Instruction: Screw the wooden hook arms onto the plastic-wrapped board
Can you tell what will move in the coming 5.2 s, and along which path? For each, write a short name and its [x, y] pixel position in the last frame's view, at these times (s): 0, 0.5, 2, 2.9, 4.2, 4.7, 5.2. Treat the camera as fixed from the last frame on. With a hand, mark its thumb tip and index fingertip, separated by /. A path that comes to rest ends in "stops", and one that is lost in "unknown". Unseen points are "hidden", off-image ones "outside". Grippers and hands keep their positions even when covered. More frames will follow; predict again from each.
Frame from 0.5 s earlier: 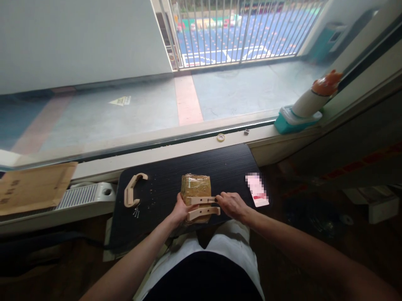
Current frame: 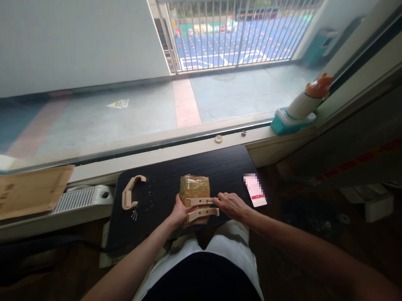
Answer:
black-handled screwdriver: [214, 201] [216, 202] [205, 202] [207, 200] [208, 204] [218, 192] [219, 188]
left hand: [198, 205]/[186, 195] [199, 205]/[186, 195] [196, 206]/[184, 197] [197, 206]/[185, 197] [198, 207]/[185, 197] [196, 211]/[195, 202] [197, 208]/[195, 200]
right hand: [220, 203]/[217, 203] [219, 202]/[219, 203] [210, 205]/[209, 206] [207, 199]/[209, 203] [212, 200]/[213, 211] [215, 197]/[213, 197] [216, 193]/[215, 194]

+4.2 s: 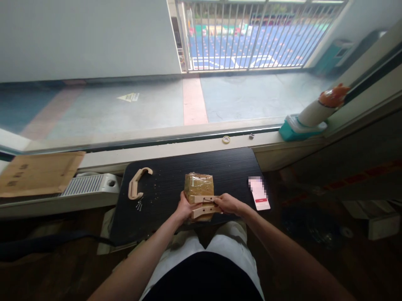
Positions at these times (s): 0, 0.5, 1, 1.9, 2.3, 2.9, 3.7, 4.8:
plastic-wrapped board with attached hook arms: [200, 195] [203, 198] [204, 198] [199, 196] [201, 199] [200, 199] [202, 197] [206, 201]
wooden hook arm: [138, 176] [138, 176] [138, 176] [138, 176] [138, 176] [138, 178] [199, 185] [206, 210]
black-handled screwdriver: [213, 201] [224, 190] [225, 187] [212, 180] [213, 189] [212, 190] [227, 188] [226, 216]
left hand: [203, 203]/[191, 192] [202, 206]/[200, 197] [203, 204]/[200, 196] [192, 214]/[191, 215] [135, 197]/[135, 198] [140, 189]/[137, 190] [188, 187]/[188, 189] [191, 220]/[188, 202]
right hand: [217, 198]/[217, 209] [221, 195]/[219, 195] [223, 191]/[221, 192] [213, 183]/[210, 179] [211, 192]/[208, 187] [207, 193]/[207, 188] [215, 188]/[213, 189] [217, 219]/[220, 226]

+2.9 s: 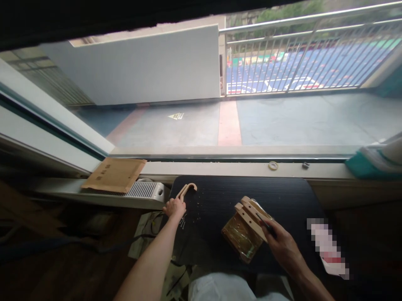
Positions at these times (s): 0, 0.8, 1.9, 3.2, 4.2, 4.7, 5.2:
wooden hook arm: [185, 191] [257, 218] [265, 252] [258, 258] [255, 245] stops
black-handled screwdriver: [267, 226] [293, 230] [290, 268] [281, 254] [275, 243] stops
left hand: [184, 202]/[181, 202] [242, 216]/[239, 218] [240, 258]/[234, 232] [236, 258]/[239, 249] [232, 244]/[235, 239] stops
right hand: [263, 228]/[260, 221] [279, 227]/[272, 226] [279, 269]/[280, 280] [276, 255]/[277, 266] [272, 244]/[270, 248] stops

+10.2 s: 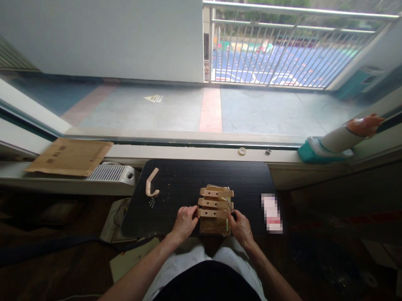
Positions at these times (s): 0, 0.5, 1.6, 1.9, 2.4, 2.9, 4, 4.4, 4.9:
black-handled screwdriver: [233, 213] [233, 214] [248, 217] [247, 218] [240, 211] [237, 210] stops
small metal screw: hidden hidden hidden [151, 203] [190, 214] [199, 216] hidden hidden hidden
left hand: [196, 216]/[199, 209] [195, 216]/[199, 206] [150, 204]/[150, 204] [150, 204]/[151, 206] [182, 214]/[182, 216] [196, 219]/[198, 219] [210, 215]/[213, 217] [214, 213]/[215, 217] [215, 213]/[216, 218]
right hand: [230, 213]/[227, 214] [230, 213]/[227, 214] [241, 219]/[242, 218] [240, 219]/[242, 218] [239, 215]/[238, 213] [230, 211]/[233, 213] stops

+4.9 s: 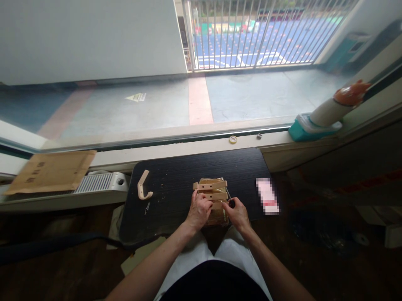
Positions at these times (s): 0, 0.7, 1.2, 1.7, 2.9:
black-handled screwdriver: [231, 200] [231, 200] [237, 208] [222, 209] hidden
right hand: [225, 203]/[228, 206] [225, 203]/[228, 205] [240, 210]/[236, 204] [223, 212]/[220, 213] [218, 209]/[216, 210]

